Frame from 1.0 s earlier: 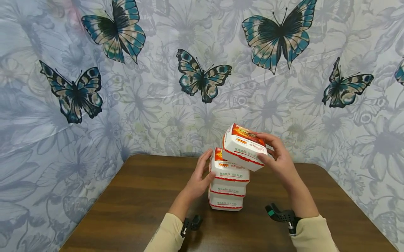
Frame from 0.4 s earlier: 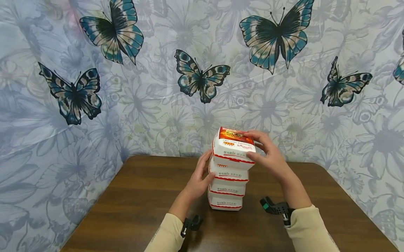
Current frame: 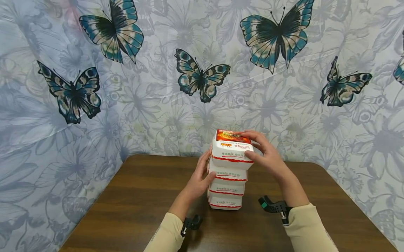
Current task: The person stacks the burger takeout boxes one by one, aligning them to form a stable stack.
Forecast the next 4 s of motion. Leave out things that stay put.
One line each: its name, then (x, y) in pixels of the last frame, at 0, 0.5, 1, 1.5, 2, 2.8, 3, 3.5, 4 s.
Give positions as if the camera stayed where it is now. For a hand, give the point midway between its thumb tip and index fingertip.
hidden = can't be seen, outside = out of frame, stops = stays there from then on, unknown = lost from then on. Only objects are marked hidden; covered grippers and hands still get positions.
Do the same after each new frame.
left hand: (214, 161) (215, 161) (215, 161) (215, 161) (216, 165) (221, 165) stops

